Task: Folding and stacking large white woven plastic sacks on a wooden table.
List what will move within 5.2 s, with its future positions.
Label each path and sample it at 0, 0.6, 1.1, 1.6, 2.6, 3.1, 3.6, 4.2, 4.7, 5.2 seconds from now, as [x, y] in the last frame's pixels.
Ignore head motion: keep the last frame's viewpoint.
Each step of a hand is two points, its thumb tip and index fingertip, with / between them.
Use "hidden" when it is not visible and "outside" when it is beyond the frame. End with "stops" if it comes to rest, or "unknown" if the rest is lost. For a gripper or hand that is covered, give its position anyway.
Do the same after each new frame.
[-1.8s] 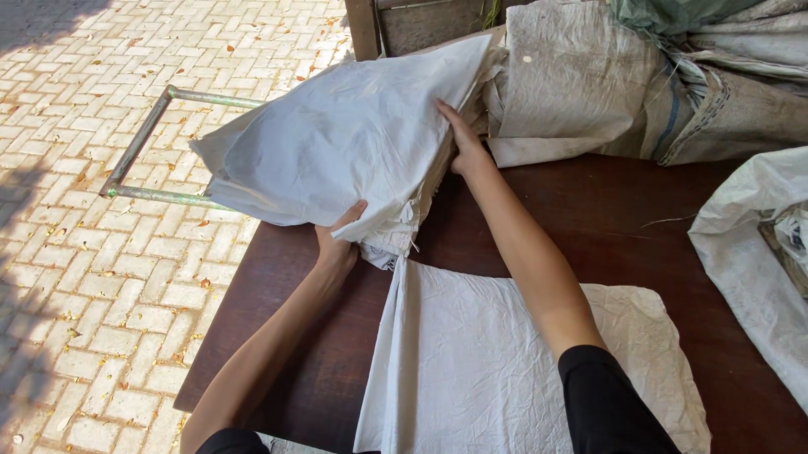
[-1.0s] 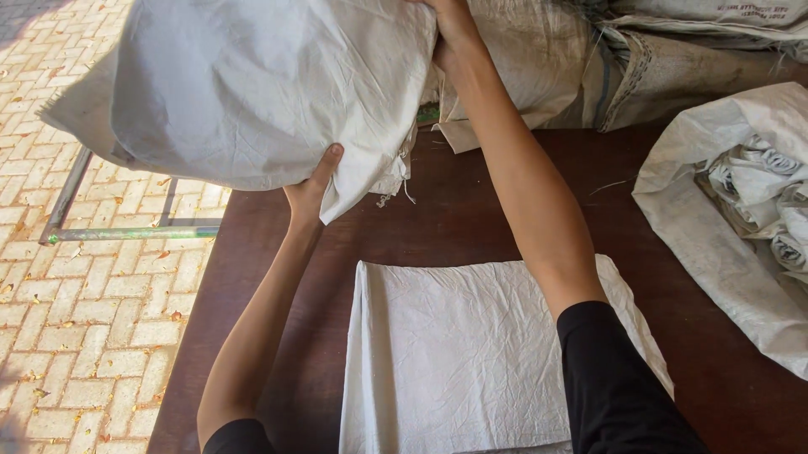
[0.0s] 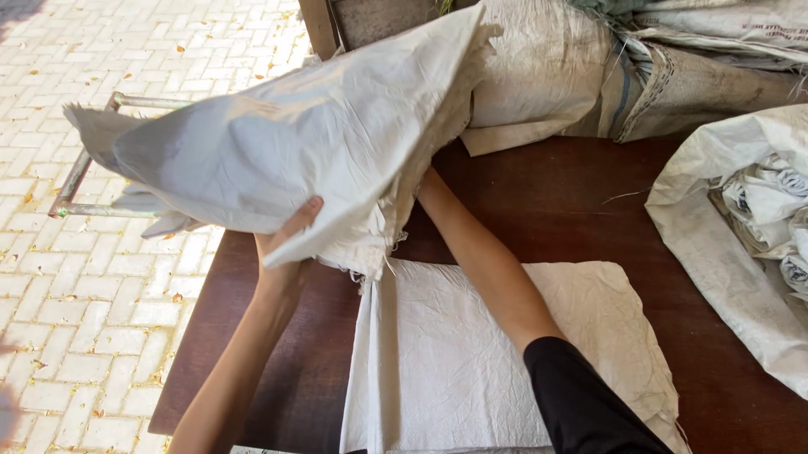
stack of flat white sacks: [303, 151] [316, 108] [488, 101] [462, 101] [451, 99] [470, 101] [479, 102] stops
plain white woven sack: [486, 357] [486, 357] [486, 357] [486, 357] [486, 357] [486, 357] [486, 357] [486, 357] [486, 357] [498, 337]
left hand: [314, 199]/[295, 179] [360, 195]/[347, 182] [378, 148]/[390, 150] [346, 148]/[353, 154] [392, 200]/[351, 133] [379, 187]/[352, 111] [452, 186]/[444, 97] [468, 183]/[473, 115] [463, 233]/[464, 196] [400, 246]/[392, 237]
right hand: [437, 110]/[408, 108] [476, 206]/[448, 197] [441, 160]/[422, 155] [444, 180]/[433, 182] [557, 105]/[608, 84] [571, 115]/[637, 101] [517, 103]/[526, 51] [519, 128]/[535, 100] [526, 199]/[525, 176] [556, 270]/[565, 236]

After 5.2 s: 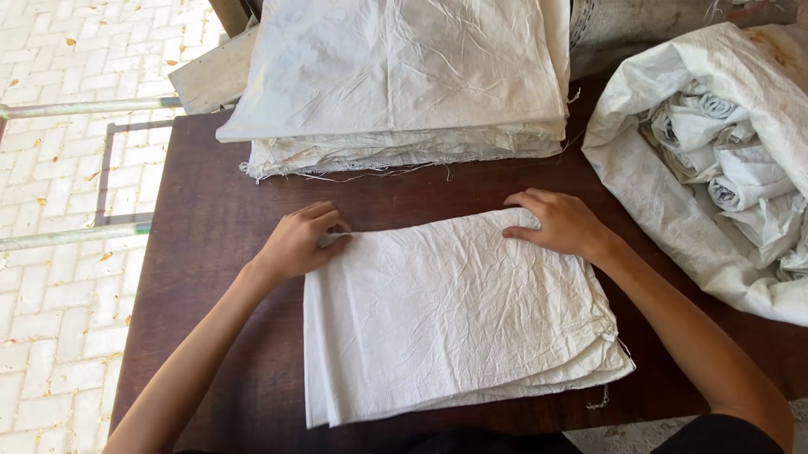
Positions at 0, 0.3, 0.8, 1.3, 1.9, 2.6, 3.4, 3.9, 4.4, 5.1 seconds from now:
plain white woven sack: [457, 313] [472, 307] [453, 281] [427, 225] [418, 227] [417, 256] [407, 252] [408, 279] [413, 293] [407, 120]
left hand: [344, 238]/[335, 229] [324, 280]/[351, 266] [325, 223]/[312, 227] [283, 198]/[286, 206] [321, 255]/[296, 250] [389, 267]/[386, 232] [323, 272]/[296, 231] [308, 304]/[266, 245] [294, 334]/[293, 298] [244, 177]/[222, 120]
right hand: [504, 238]/[511, 203] [513, 228]/[519, 195] [550, 191]/[530, 184] [534, 192]/[530, 156] [498, 148]/[496, 124] [435, 201]/[426, 165] [515, 250]/[537, 201] [526, 270]/[528, 237] [536, 268]/[532, 243] [577, 111]/[587, 61]

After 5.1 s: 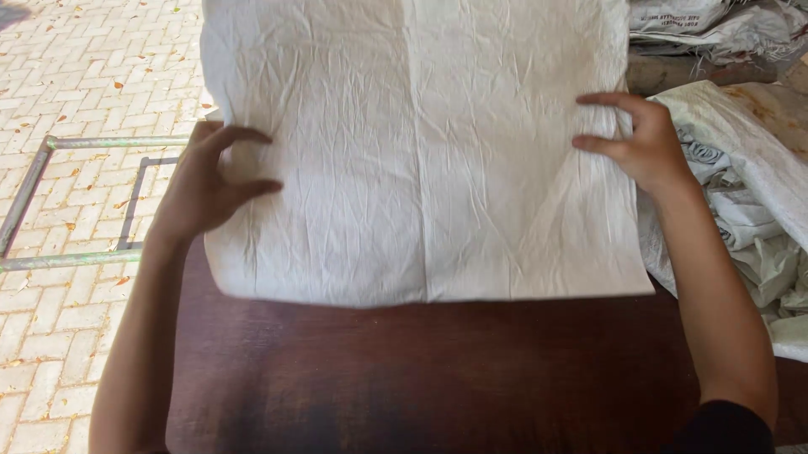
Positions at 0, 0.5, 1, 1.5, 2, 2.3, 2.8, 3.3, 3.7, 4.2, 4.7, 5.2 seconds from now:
plain white woven sack: [423, 145] [415, 107] [420, 102] [441, 104] stops
white sack with black gear logo: hidden hidden hidden hidden hidden hidden hidden [679, 222] [540, 269] [499, 271] [493, 278] [499, 282]
left hand: [279, 189]/[266, 140] [310, 117]/[311, 76] [308, 113]/[311, 86] [424, 129]/[405, 95] [420, 122]/[390, 89] [536, 175]/[538, 107] [700, 271]/[748, 209] [602, 259]/[622, 218] [483, 285]/[490, 257] [442, 292]/[425, 239] [446, 311]/[436, 271] [442, 349]/[444, 319]
right hand: [573, 146]/[581, 104] [513, 88]/[517, 56] [520, 87]/[520, 65] [432, 126]/[447, 89] [435, 115]/[453, 77] [538, 166]/[553, 114] [758, 235]/[771, 227] [611, 250]/[635, 238] [518, 304]/[522, 237] [499, 315]/[497, 266] [510, 311]/[506, 286] [503, 322]/[524, 302]

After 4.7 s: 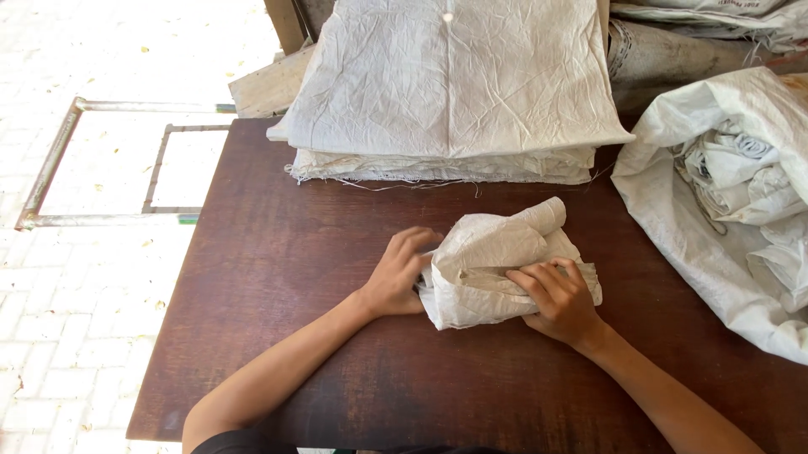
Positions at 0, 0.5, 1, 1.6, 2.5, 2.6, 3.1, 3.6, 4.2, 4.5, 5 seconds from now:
white sack with black gear logo: [499, 265] [505, 269] [496, 269] [480, 281] [466, 306] [463, 303] [462, 294] [471, 295] [468, 302] stops
left hand: [448, 295]/[439, 254] [440, 333]/[445, 303] [434, 260]/[429, 241] [413, 264]/[422, 255] [364, 294]/[399, 234] [359, 283]/[396, 243] [354, 270]/[389, 268] [372, 275]/[370, 261] [357, 273]/[388, 215] [396, 279]/[403, 205] [402, 295]/[424, 229]
right hand: [514, 299]/[512, 274] [506, 310]/[529, 291] [511, 318]/[528, 297] [518, 365]/[518, 322] [556, 325]/[541, 310] [559, 325]/[538, 306] [568, 300]/[536, 286] [567, 295]/[539, 284] [565, 292]/[539, 280] [566, 289]/[535, 269] [563, 291]/[535, 262]

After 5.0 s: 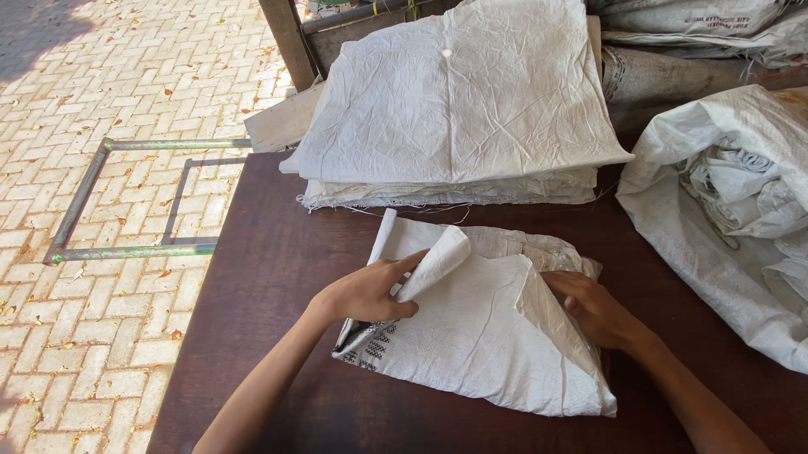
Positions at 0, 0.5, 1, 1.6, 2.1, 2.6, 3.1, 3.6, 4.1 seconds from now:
white sack with black gear logo: [477, 318] [479, 313] [481, 318] [490, 333] [466, 330] [460, 336] [459, 341] [454, 321] [451, 306]
left hand: [408, 310]/[427, 245] [401, 363]/[448, 334] [445, 308]/[445, 294] [453, 318]/[474, 303] [427, 352]/[430, 294] [409, 352]/[388, 292] [442, 360]/[484, 311] [441, 357]/[452, 279] [451, 325]/[463, 273]
right hand: [568, 301]/[540, 274] [559, 293]/[533, 257] [554, 310]/[540, 247] [533, 282]/[525, 278] [544, 276]/[529, 267] [602, 294]/[566, 287] [595, 362]/[511, 359] [583, 291]/[552, 290] [478, 309]/[456, 263]

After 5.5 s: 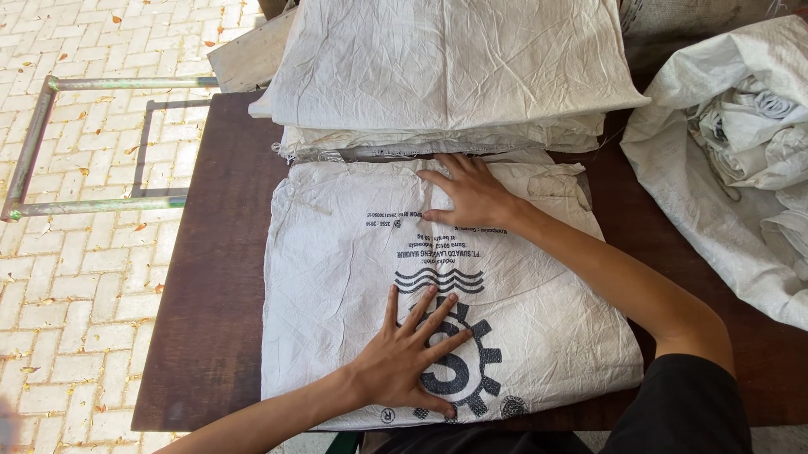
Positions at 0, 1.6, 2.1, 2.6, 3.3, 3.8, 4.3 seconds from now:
white sack with black gear logo: [442, 288] [445, 264] [450, 140] [454, 37] stops
left hand: [450, 420]/[472, 331] [458, 382]/[476, 299] [488, 270]/[511, 211] [479, 145]/[476, 80] [491, 148]/[468, 79] [492, 167]/[481, 111] [529, 185]/[528, 123]
right hand: [424, 219]/[418, 170] [449, 187]/[418, 165] unknown

